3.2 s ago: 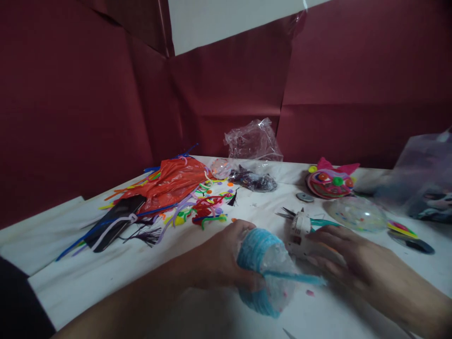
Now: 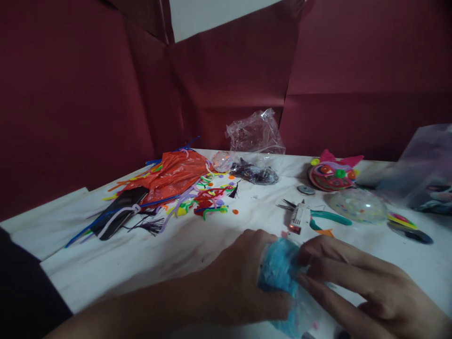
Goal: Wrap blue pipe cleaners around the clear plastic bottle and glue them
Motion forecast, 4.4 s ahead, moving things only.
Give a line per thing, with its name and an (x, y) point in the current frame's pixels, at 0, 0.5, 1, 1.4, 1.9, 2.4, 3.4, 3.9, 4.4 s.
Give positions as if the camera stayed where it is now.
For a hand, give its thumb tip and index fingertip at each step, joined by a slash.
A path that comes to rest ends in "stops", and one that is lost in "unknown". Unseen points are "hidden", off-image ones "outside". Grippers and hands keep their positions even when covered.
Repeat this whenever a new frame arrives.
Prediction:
clear plastic bottle wrapped in blue pipe cleaners: (286, 287) (287, 288) (290, 291) (284, 294) (286, 296) (286, 293) (292, 298) stops
left hand: (294, 314)/(285, 258) (297, 321)/(284, 257) (308, 329)/(290, 258) (308, 314)/(274, 254) (303, 315)/(274, 253) (299, 314)/(271, 252) (303, 328)/(278, 255) (302, 309)/(279, 263) (300, 326)/(277, 255)
right hand: (307, 273)/(310, 295) (294, 261)/(316, 275) (308, 269)/(311, 289) (308, 276)/(298, 287) (312, 280)/(302, 293) (306, 283)/(304, 300) (311, 284)/(316, 296) unknown

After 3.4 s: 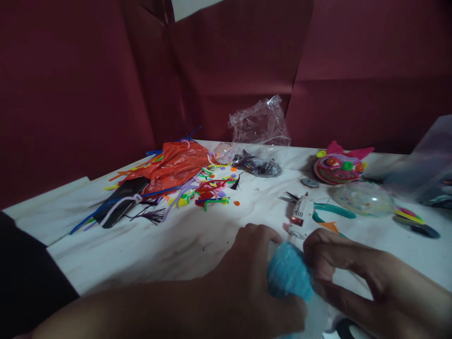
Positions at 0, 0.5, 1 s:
left hand: (305, 317)/(280, 245) (305, 299)/(282, 253) (302, 315)/(279, 246)

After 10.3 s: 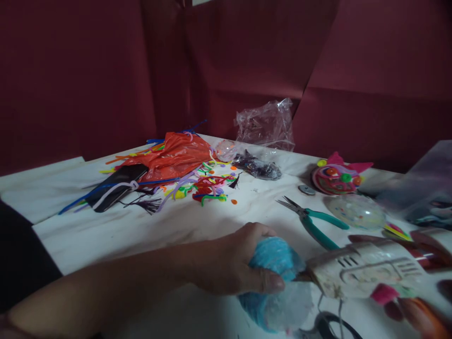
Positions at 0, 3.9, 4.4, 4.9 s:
left hand: (289, 298)/(278, 248) (289, 296)/(276, 244) (287, 293)/(273, 242) (289, 310)/(277, 239)

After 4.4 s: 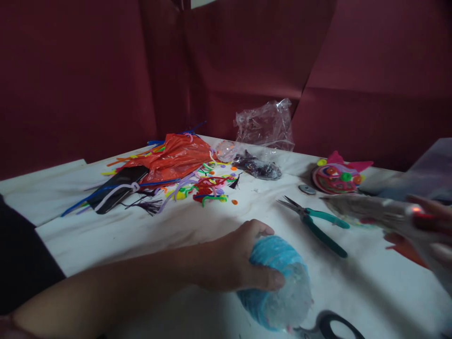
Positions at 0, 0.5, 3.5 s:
clear plastic bottle wrapped in blue pipe cleaners: (275, 282) (278, 287) (275, 298)
white hot glue gun: hidden (311, 229) (305, 222)
left hand: (288, 292)/(273, 241) (290, 308)/(278, 238) (285, 323)/(277, 270)

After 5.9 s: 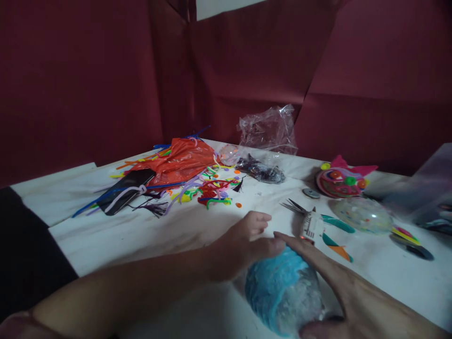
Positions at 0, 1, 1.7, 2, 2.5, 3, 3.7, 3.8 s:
clear plastic bottle wrapped in blue pipe cleaners: (282, 289) (282, 250) (284, 248) (283, 247) (283, 244) (283, 243) (277, 239) (275, 234)
white hot glue gun: (312, 229) (312, 229) (312, 229) (312, 229) (312, 229) (312, 229) (312, 229) (319, 236)
left hand: (283, 245)/(271, 220) (253, 221)/(252, 222) unknown
right hand: (307, 317)/(280, 233) (287, 267)/(298, 221) (293, 260)/(299, 215) (293, 259)/(297, 214) (294, 258)/(298, 214) (293, 255)/(296, 212) (303, 248)/(303, 207) (324, 235)/(319, 201)

